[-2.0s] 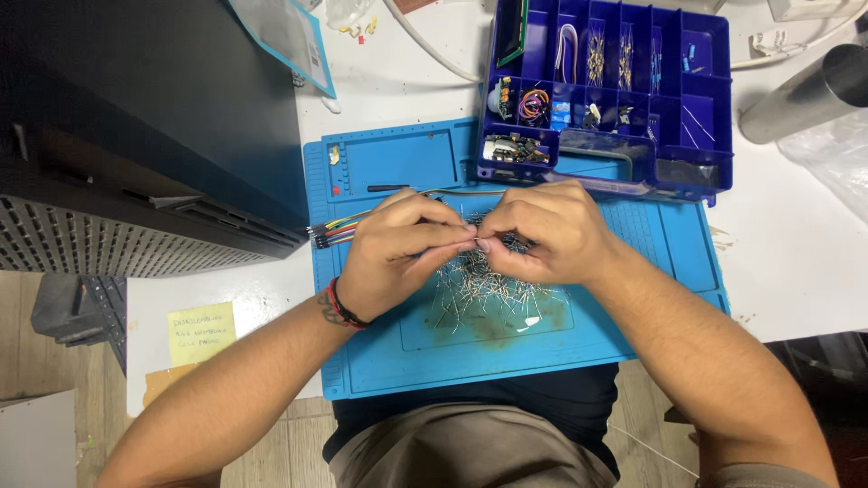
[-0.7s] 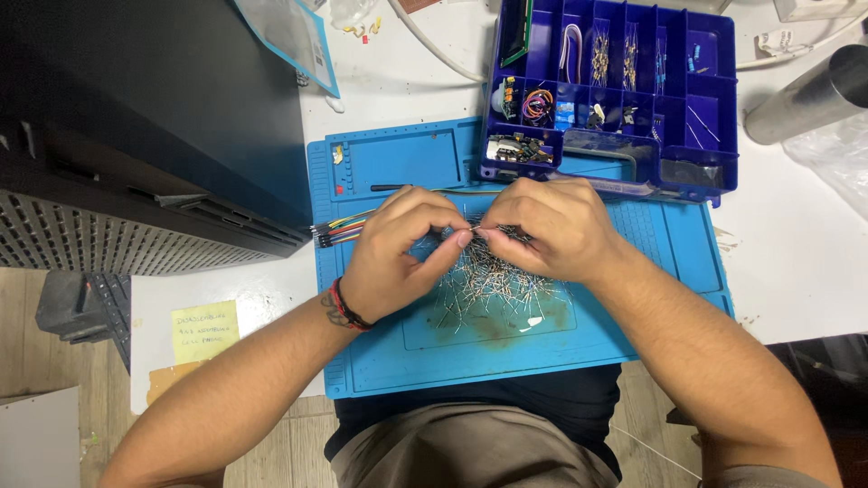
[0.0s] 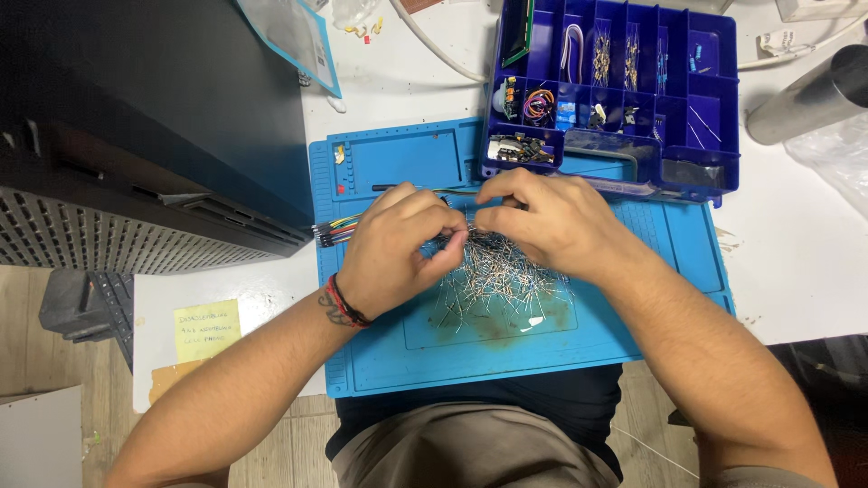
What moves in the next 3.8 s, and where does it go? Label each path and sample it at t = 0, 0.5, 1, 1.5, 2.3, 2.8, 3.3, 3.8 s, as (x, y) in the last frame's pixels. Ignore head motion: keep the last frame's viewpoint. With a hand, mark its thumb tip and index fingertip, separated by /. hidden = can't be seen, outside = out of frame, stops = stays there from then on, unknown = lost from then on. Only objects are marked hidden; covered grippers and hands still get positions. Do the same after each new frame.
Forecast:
left hand: (463, 230)/(464, 229) (459, 219)/(464, 218) (468, 232)/(473, 225) (462, 227)/(462, 226) (459, 224)/(460, 209) (463, 229)/(462, 218) (425, 217)/(437, 210) (417, 246)/(392, 258)
right hand: (494, 209)/(486, 222) (490, 209)/(485, 200) (478, 217)/(473, 218) (472, 247)/(472, 184) (490, 200)/(506, 133) (611, 74)/outside (624, 73)/outside (528, 159)/(530, 122)

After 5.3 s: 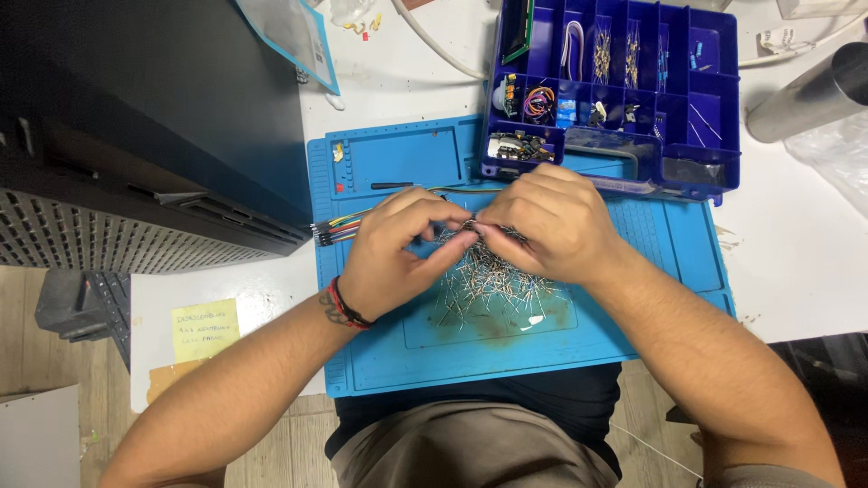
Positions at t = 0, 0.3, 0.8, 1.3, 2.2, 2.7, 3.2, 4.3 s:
left hand: (470, 231)/(469, 219) (472, 230)/(474, 216) (472, 229)/(478, 226) (467, 226)/(475, 226) (468, 231)/(478, 232) (466, 227)/(461, 226) (467, 225)/(471, 221) (457, 216)/(462, 213)
right hand: (475, 222)/(478, 222) (478, 221)/(481, 224) (482, 224)/(481, 224) (480, 227)/(481, 227) (481, 227)/(480, 227) (483, 218)/(482, 217) (482, 220)/(482, 216) (499, 196)/(495, 204)

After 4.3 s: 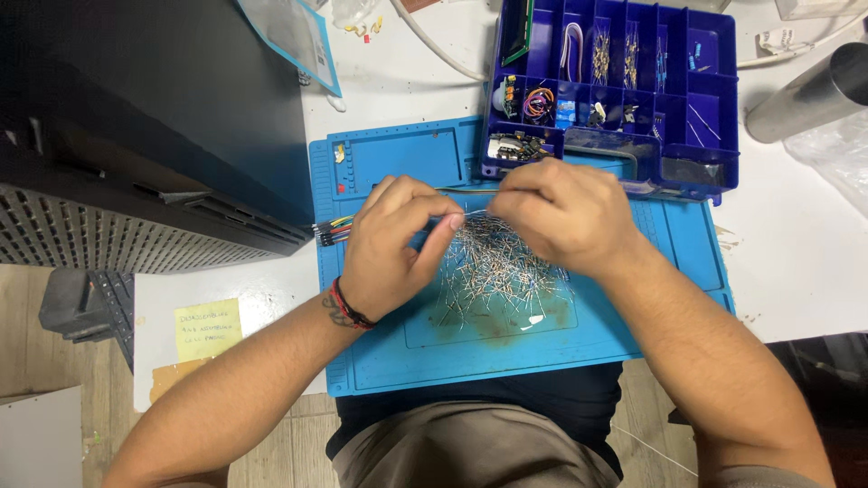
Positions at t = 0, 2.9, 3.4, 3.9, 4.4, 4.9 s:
left hand: (457, 216)/(462, 213) (400, 206)/(411, 210) (408, 250)/(403, 244) (399, 245)/(388, 262) (394, 253)/(391, 254) (485, 274)/(488, 269)

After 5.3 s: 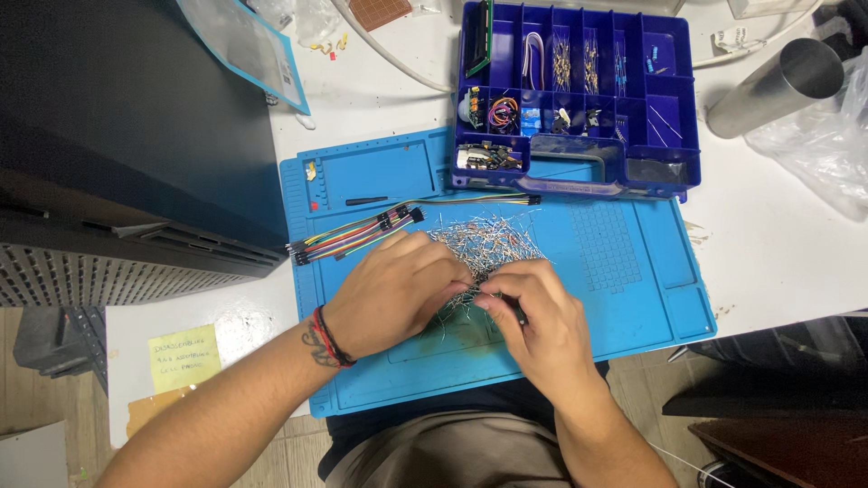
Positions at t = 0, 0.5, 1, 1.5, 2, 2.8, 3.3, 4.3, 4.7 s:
small blue resistor: (476, 289) (484, 287) (483, 292) (547, 259) (627, 42) hidden hidden hidden hidden
left hand: (468, 287)/(461, 283) (469, 281)/(460, 279) (477, 290)/(472, 281) (465, 277)/(460, 249) (445, 256)/(432, 243) (382, 250)/(376, 256) (413, 262)/(407, 265) (452, 291)/(452, 267) (446, 266)/(448, 252)
right hand: (483, 295)/(486, 288) (501, 283)/(496, 288) (492, 290)/(490, 290) (558, 261)/(556, 264) (633, 48)/(632, 32) (511, 177)/(498, 176) (520, 171)/(506, 172) (526, 163)/(512, 164) (500, 205)/(498, 192)

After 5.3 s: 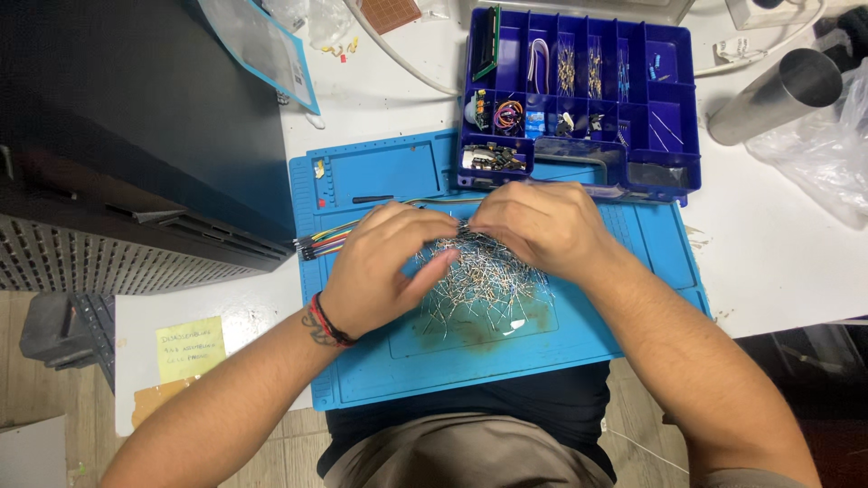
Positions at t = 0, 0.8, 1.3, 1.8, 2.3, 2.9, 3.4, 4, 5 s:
right hand: (472, 218)/(468, 219) (467, 232)/(469, 233) (466, 234)/(461, 237) (469, 234)/(469, 238) (476, 223)/(471, 214) (464, 237)/(462, 242) (466, 233)/(461, 238) (471, 229)/(471, 213) (457, 242)/(462, 237)

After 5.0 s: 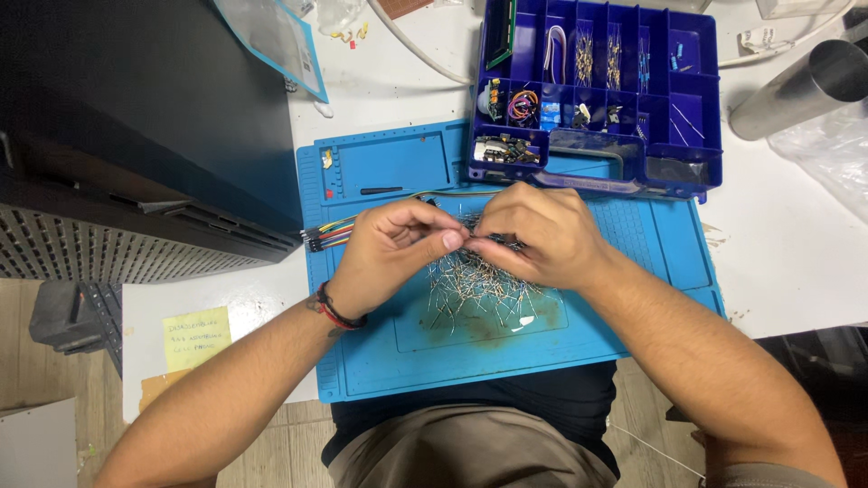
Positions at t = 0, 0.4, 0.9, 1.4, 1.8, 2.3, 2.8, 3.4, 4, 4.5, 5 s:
small blue resistor: (469, 237) (471, 238) (470, 235) (522, 191) (628, 60) hidden hidden hidden hidden hidden hidden
left hand: (461, 239)/(462, 224) (463, 244)/(461, 237) (460, 241)/(458, 234) (443, 215)/(441, 202) (456, 231)/(454, 227) (456, 233)/(454, 231) (409, 229)/(422, 221) (422, 223)/(413, 235) (446, 225)/(436, 224) (459, 242)/(455, 233) (459, 242)/(461, 235)
right hand: (469, 237)/(474, 231) (477, 237)/(477, 237) (481, 228)/(483, 234) (528, 183)/(530, 188) (642, 67)/(645, 73) (643, 74)/(639, 54) (600, 110)/(600, 83) (562, 137)/(554, 132) (526, 187)/(528, 171) (464, 242)/(470, 233) (467, 240)/(474, 236)

